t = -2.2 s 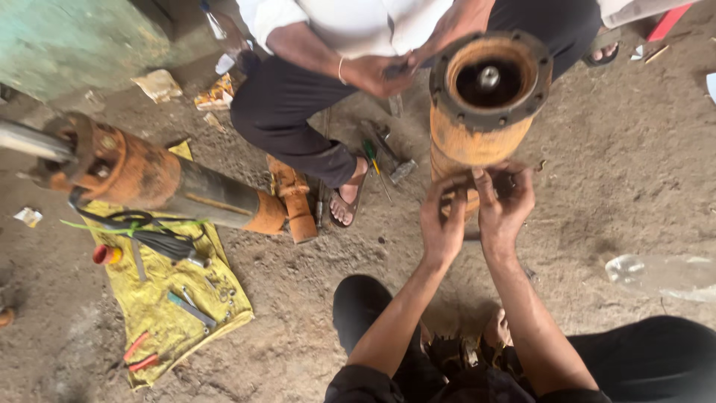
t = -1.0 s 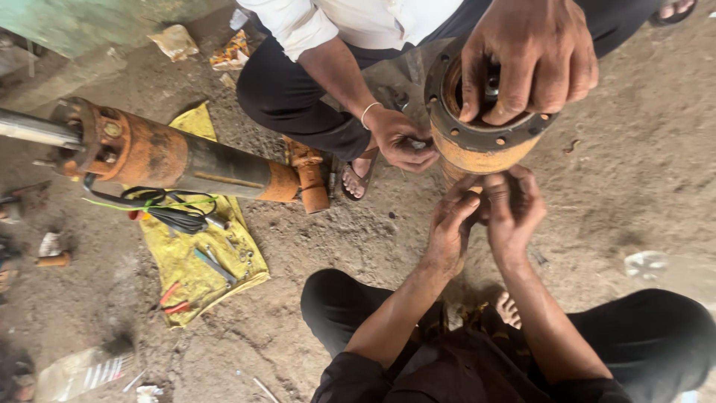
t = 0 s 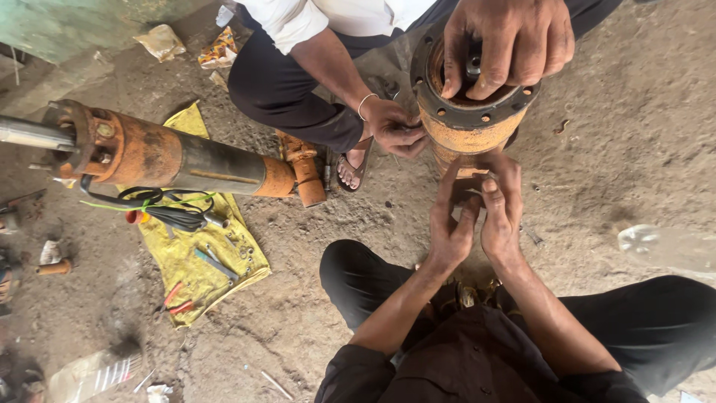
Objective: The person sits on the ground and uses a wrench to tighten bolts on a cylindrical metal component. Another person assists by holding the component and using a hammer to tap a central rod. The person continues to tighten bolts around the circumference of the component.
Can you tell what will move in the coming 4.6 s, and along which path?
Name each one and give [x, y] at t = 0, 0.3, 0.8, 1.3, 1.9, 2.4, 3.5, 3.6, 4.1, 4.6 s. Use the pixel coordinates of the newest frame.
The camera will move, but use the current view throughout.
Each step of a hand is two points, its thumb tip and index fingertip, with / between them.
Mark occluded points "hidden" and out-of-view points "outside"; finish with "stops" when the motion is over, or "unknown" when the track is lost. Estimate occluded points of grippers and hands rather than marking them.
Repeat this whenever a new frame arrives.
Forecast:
rusty orange flanged pump cylinder: [470, 121] [467, 127] [468, 130] [468, 133] [469, 141] [477, 136] [470, 127] [471, 127] [471, 130] [470, 124]
left hand: [473, 203]/[455, 164] [481, 201]/[467, 161] [485, 205]/[465, 159] [486, 214]/[476, 166] [486, 211]/[469, 169] [491, 207]/[471, 165] [493, 208]/[477, 161] [492, 211]/[473, 162] [492, 207]/[473, 158] [466, 221]/[469, 189]
right hand: [489, 191]/[485, 161] [487, 194]/[486, 157] [493, 199]/[489, 157] [505, 190]/[492, 156] [538, 192]/[509, 162] [497, 199]/[501, 159] [491, 194]/[496, 150] [492, 189]/[491, 153] [483, 200]/[496, 156] [525, 179]/[529, 148]

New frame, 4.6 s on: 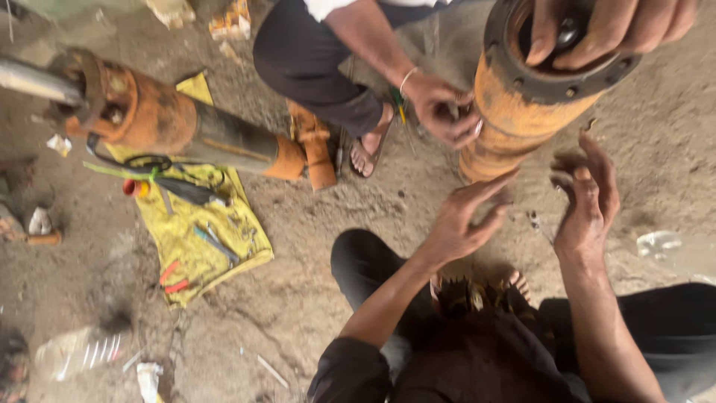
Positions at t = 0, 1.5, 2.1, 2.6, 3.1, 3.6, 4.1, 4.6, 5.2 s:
rusty orange flanged pump cylinder: [526, 101] [526, 101] [534, 114] [535, 101] [533, 106] [530, 106] stops
small steel nut: hidden hidden [513, 150] [505, 142] [506, 129] [508, 132] [507, 131] hidden hidden
left hand: [508, 212]/[516, 177] [497, 180]/[496, 169] [495, 152]/[504, 146] [490, 149]/[499, 152] [493, 133]/[504, 135] [491, 136]/[504, 140] [472, 129]/[500, 132] [476, 129]/[498, 143] [493, 134]/[505, 137]
right hand: [582, 170]/[584, 139] [498, 192]/[497, 186] [509, 152]/[524, 147] [505, 148]/[515, 141] [510, 135]/[516, 134] [532, 155]/[537, 151] [491, 182]/[514, 139] [495, 175]/[522, 138] [487, 176]/[520, 137]

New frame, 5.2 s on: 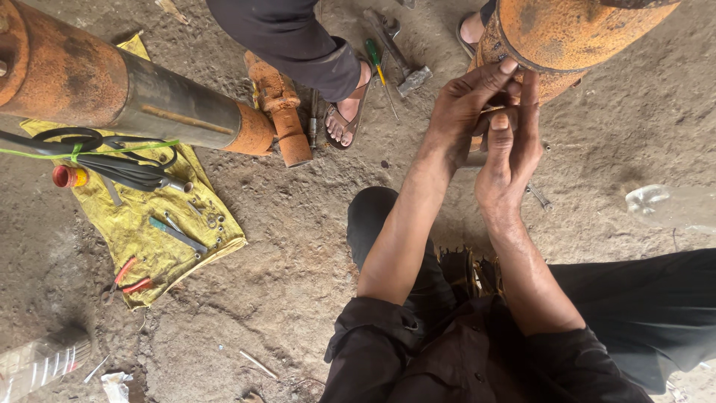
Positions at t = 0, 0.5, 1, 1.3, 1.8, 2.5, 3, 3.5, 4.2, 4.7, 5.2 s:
left hand: [504, 74]/[515, 79] [505, 74]/[512, 59] [510, 82]/[509, 63] [509, 81]/[508, 62] [512, 76]/[510, 63] [509, 78]/[508, 62] [509, 82]/[507, 65] [511, 79]/[504, 55] [522, 75]/[515, 58] [527, 79]/[515, 64] [528, 77]/[513, 63]
right hand: [503, 124]/[534, 77] [509, 124]/[535, 80] [514, 124]/[534, 77] [513, 126]/[534, 78] [511, 123]/[533, 79] [509, 126]/[532, 82] [510, 122]/[533, 79] [523, 133]/[539, 87] [566, 133]/[579, 105] [565, 136]/[579, 107] [563, 138]/[578, 111]

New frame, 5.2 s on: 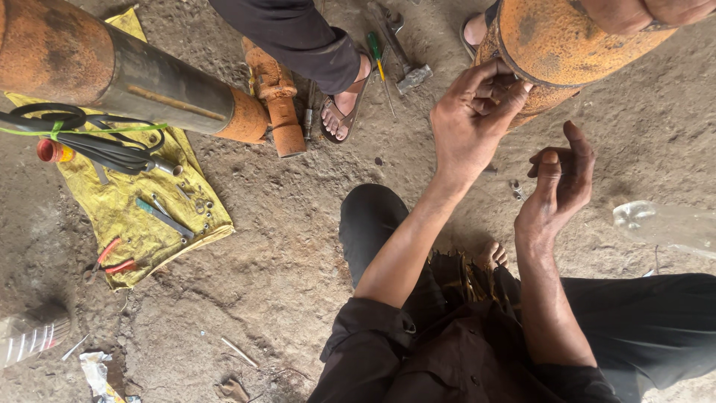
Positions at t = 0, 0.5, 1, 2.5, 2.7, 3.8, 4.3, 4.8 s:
rusty orange flanged pump cylinder: [548, 49] [550, 49] [551, 49] [551, 50] [551, 51] [566, 85] [560, 72] [536, 51]
left hand: [523, 89]/[509, 73] [502, 86]/[505, 68] [511, 89]/[510, 74] [503, 89]/[507, 79] [504, 90]/[506, 76] [524, 134]/[531, 125] [549, 142]/[539, 128] [534, 100]/[515, 90]
right hand: [551, 153]/[569, 127] [495, 141]/[531, 90] [492, 136]/[529, 94] [492, 136]/[529, 94] [494, 134]/[531, 90] [558, 200]/[600, 159] [604, 101]/[616, 58] [558, 77]/[615, 33]

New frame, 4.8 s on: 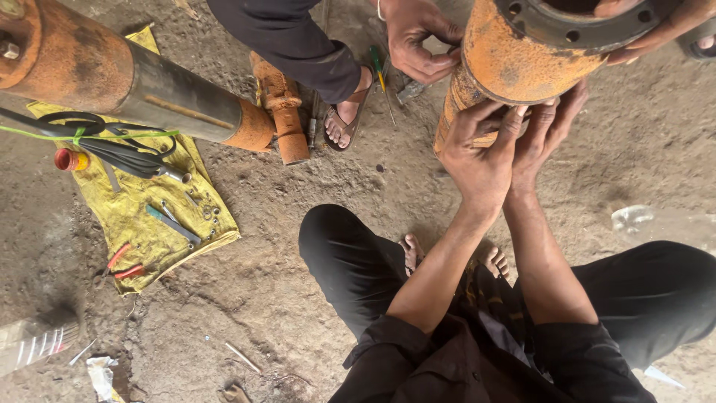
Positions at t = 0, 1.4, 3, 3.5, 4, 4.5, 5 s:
rusty orange flanged pump cylinder: [520, 62] [492, 71] [515, 65] stops
clear plastic bottle: [669, 228] outside hidden hidden hidden hidden hidden
left hand: [519, 107]/[501, 98] [493, 113]/[475, 102] [523, 109]/[505, 103] stops
right hand: [542, 86]/[593, 45] outside unknown

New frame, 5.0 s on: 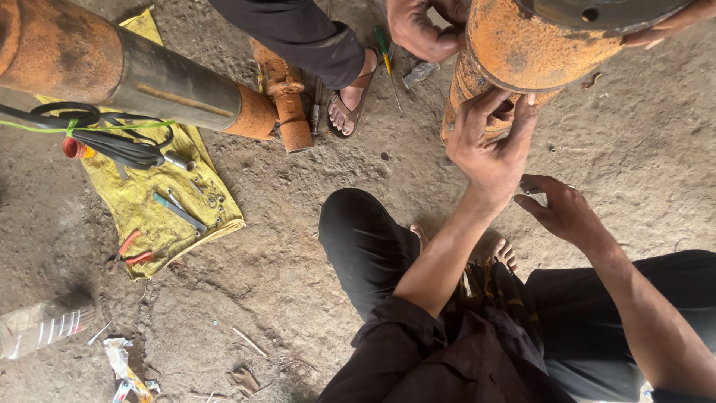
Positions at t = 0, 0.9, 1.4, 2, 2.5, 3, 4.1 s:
rusty orange flanged pump cylinder: [521, 54] [508, 78] [486, 96] [486, 96] [486, 96] [489, 31] [496, 40]
small steel nut: hidden [528, 185] [543, 124] outside [528, 41] [528, 44] hidden
left hand: [532, 102]/[509, 89] [488, 135]/[474, 132] [507, 166]/[507, 158] [512, 324]/[504, 322] [558, 294]/[549, 294] [565, 79]/[552, 62] [600, 113]/[567, 60]
right hand: [509, 196]/[515, 175] [528, 173]/[538, 162] unknown

